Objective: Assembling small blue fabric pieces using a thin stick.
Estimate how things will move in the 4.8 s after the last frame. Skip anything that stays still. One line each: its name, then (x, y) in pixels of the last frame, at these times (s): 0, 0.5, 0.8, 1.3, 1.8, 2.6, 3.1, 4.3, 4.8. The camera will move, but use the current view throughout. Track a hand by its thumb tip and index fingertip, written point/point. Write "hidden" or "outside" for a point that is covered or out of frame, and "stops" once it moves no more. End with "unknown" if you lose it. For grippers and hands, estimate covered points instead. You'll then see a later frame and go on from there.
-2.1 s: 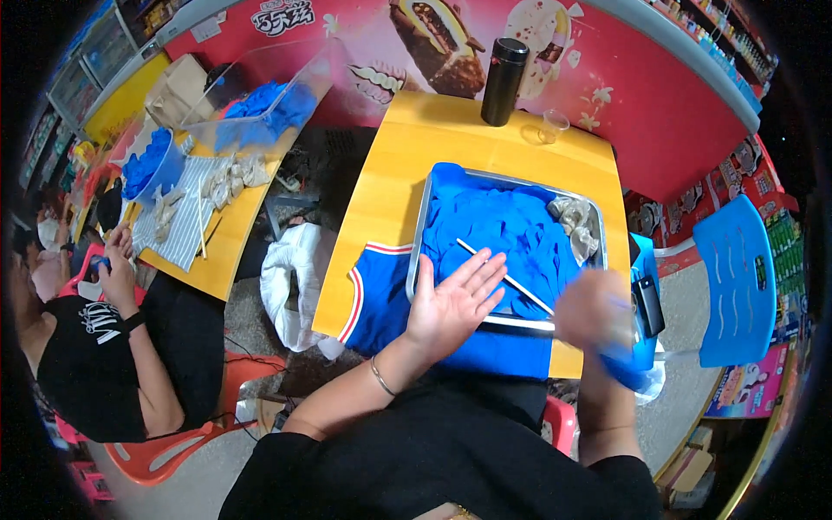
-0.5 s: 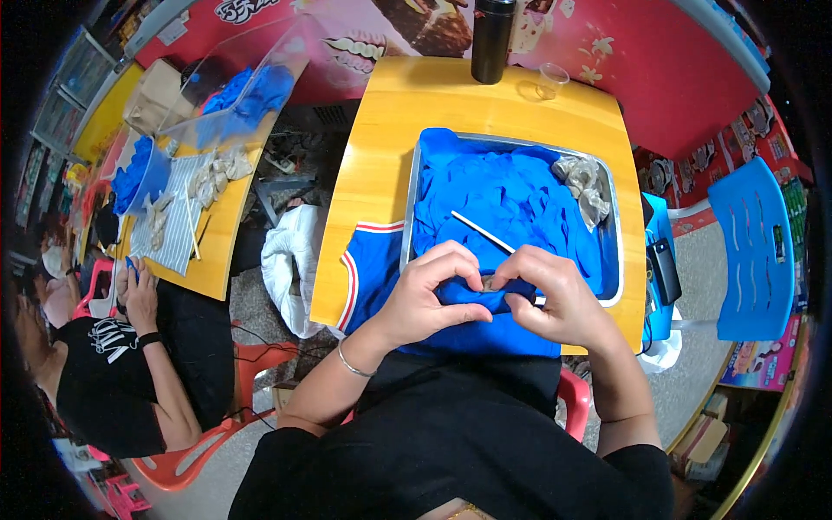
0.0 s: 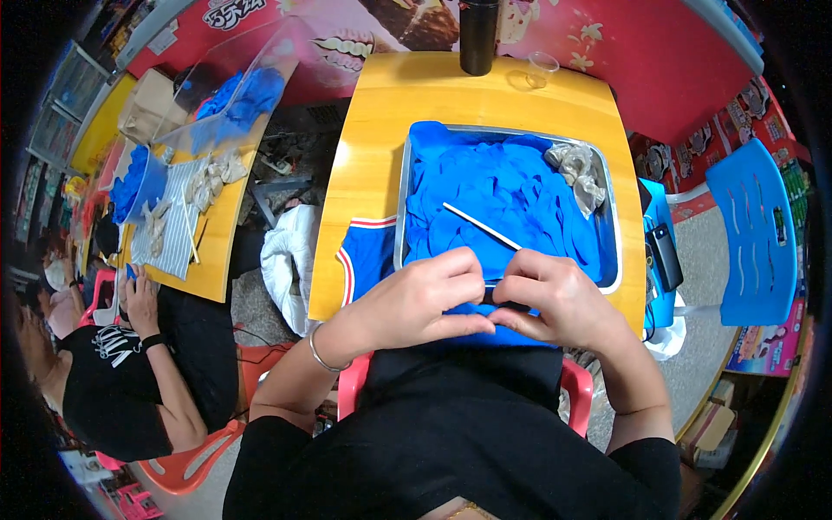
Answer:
blue fabric pouch: (484, 312) (480, 283) (523, 259) (525, 294) (495, 264) (581, 344) (525, 239) (463, 267) (465, 269)
left hand: (488, 329)/(475, 299) (480, 289)/(469, 280) (442, 246)/(469, 221) (427, 230)/(500, 229) (487, 270)/(489, 235) (421, 222)/(488, 214) (446, 233)/(497, 222) (444, 240)/(466, 225) (449, 250)/(457, 238)
right hand: (504, 314)/(503, 297) (488, 299)/(498, 277) (524, 273)/(540, 249) (542, 275)/(554, 258) (507, 256)/(519, 228) (558, 322)/(541, 288) (516, 215)/(526, 195) (476, 287)/(488, 273) (478, 276)/(487, 275)

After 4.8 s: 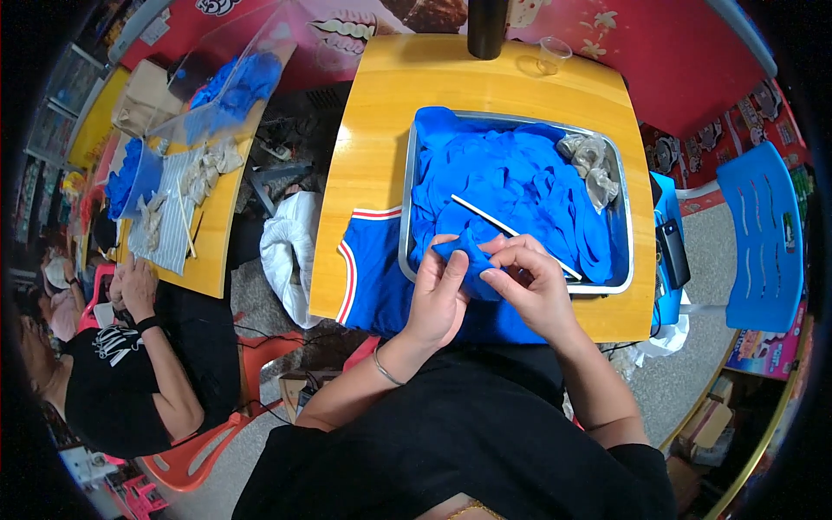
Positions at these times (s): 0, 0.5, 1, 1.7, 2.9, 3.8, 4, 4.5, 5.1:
blue fabric pouch: (473, 266) (476, 271) (455, 273) (442, 259) (431, 253) (437, 255) (433, 254) (431, 241) (424, 242)
thin white stick: (515, 234) (515, 234) (517, 215) (492, 269) (485, 264) (471, 281) (471, 269) (479, 259) (471, 263)
left hand: (457, 247)/(465, 233) (459, 248)/(469, 235) (428, 240)/(448, 225) (407, 230)/(435, 209) (419, 236)/(427, 204) (414, 226)/(435, 205) (401, 225)/(423, 208) (413, 222)/(428, 194) (413, 220)/(430, 192)
right hand: (488, 275)/(496, 273) (502, 268)/(511, 260) (553, 242)/(553, 230) (529, 292)/(523, 275) (519, 282)/(518, 269) (489, 300)/(485, 289) (496, 293)/(492, 280) (508, 281)/(505, 268) (501, 281)/(498, 267)

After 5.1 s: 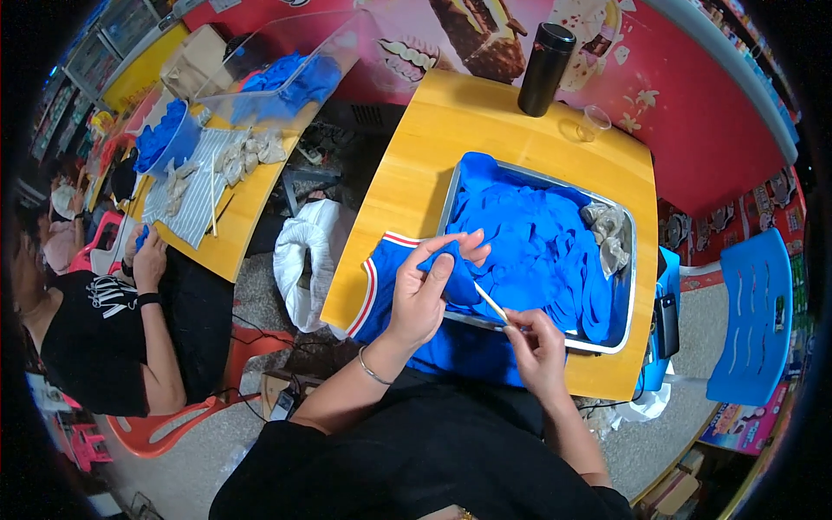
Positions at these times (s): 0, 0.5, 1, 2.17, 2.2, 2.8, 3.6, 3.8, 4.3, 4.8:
blue fabric pouch: (456, 276) (456, 277) (454, 277) (462, 300) (464, 302) (462, 300) (456, 291) (451, 289) (461, 276) (499, 275)
thin white stick: (491, 303) (480, 313) (477, 316) (509, 309) (510, 312) (500, 318) (479, 316) (490, 313) (556, 243) (556, 243)
left hand: (452, 254)/(469, 232) (448, 247)/(452, 239) (448, 248)/(462, 233) (469, 274)/(486, 252) (469, 274)/(486, 251) (444, 263)/(472, 257) (440, 258)/(463, 243) (427, 251)/(450, 241) (422, 239)/(447, 229) (443, 258)/(472, 240)
right hand: (511, 324)/(511, 311) (490, 333)/(487, 321) (485, 335)/(484, 323) (534, 325)/(532, 311) (532, 326)/(530, 312) (516, 333)/(514, 321) (488, 336)/(486, 324) (507, 330)/(502, 317) (475, 288)/(487, 261) (514, 266)/(525, 259)

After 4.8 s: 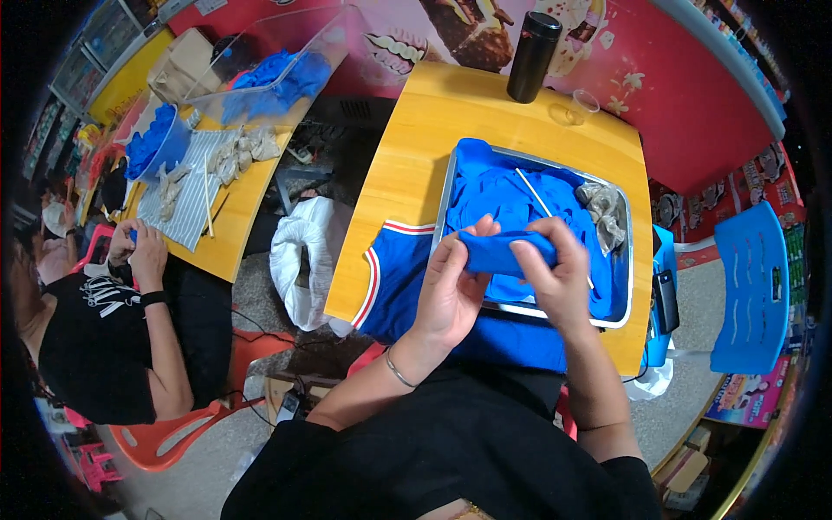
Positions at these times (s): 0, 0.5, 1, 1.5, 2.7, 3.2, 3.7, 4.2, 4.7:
blue fabric pouch: (504, 252) (521, 261) (514, 274) (522, 296) (490, 342) (541, 380) (648, 397) (641, 370) hidden
left hand: (447, 239)/(475, 220) (448, 235)/(520, 228) (506, 278)/(502, 253) (507, 299)/(514, 287) (483, 341)/(483, 332) (535, 377)/(539, 370) (531, 355)/(532, 352) (533, 350)/(534, 347) (538, 316)/(540, 308)
right hand: (518, 242)/(528, 235) (537, 273)/(549, 248) (536, 277)/(533, 248) (539, 309)/(550, 290) (503, 350)/(509, 338) (556, 395)/(565, 387) (654, 393)/(653, 398) (648, 376)/(646, 378) (647, 398)/(643, 402)

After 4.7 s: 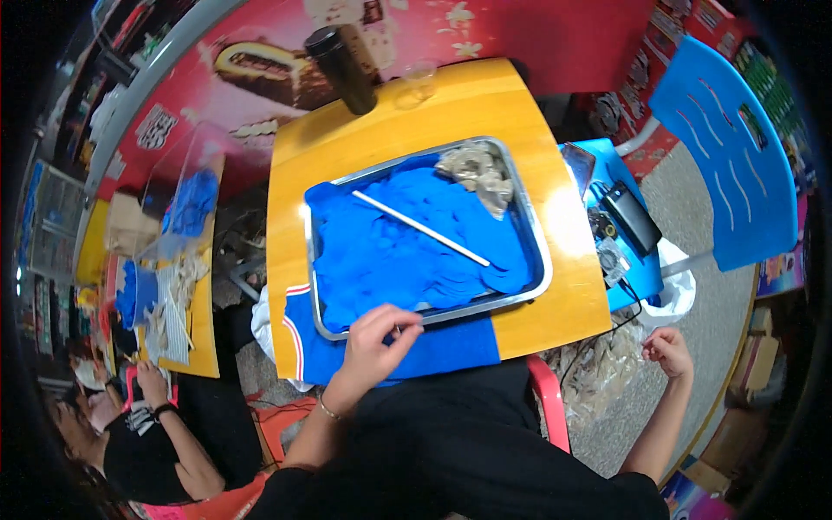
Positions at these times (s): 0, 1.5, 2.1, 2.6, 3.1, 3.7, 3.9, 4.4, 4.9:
left hand: (421, 327)/(418, 319) (398, 276)/(391, 271) (397, 273)/(386, 268) (395, 274)/(385, 271) (377, 270)/(374, 271) (385, 277)/(380, 276) (384, 278)/(379, 275) (388, 280)/(383, 274) (381, 270)/(367, 274)
right hand: (652, 336)/(649, 342) (456, 261)/(453, 248) (451, 264)/(450, 255) (449, 269)/(449, 259) stops

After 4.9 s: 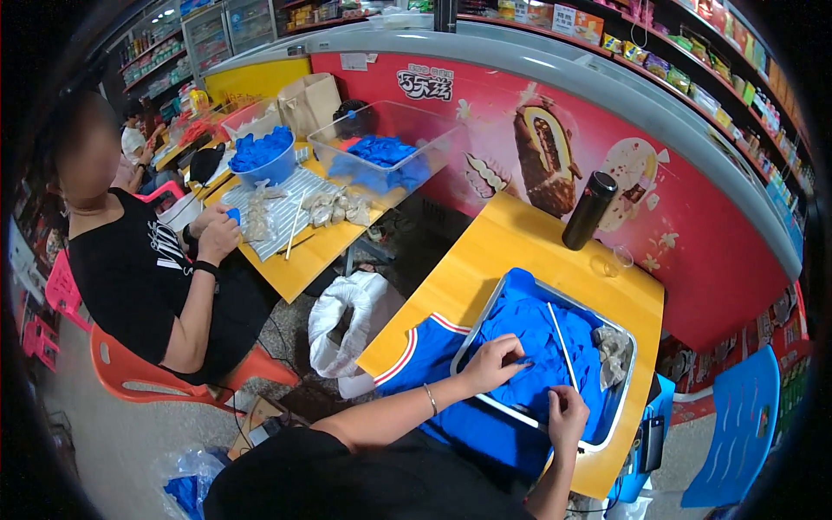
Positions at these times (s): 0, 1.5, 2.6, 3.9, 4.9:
flat blue fabric piece: (525, 363) (532, 372) (513, 345) (518, 365) (525, 370)
left hand: (529, 362)/(519, 356) (527, 357)/(525, 355) (496, 323)/(487, 328) (530, 386)/(524, 379) (523, 375)/(518, 373)
right hand: (556, 392)/(558, 389) (554, 394)/(556, 395) (530, 387)/(535, 388) (542, 379)/(538, 370) (515, 382)/(534, 372)

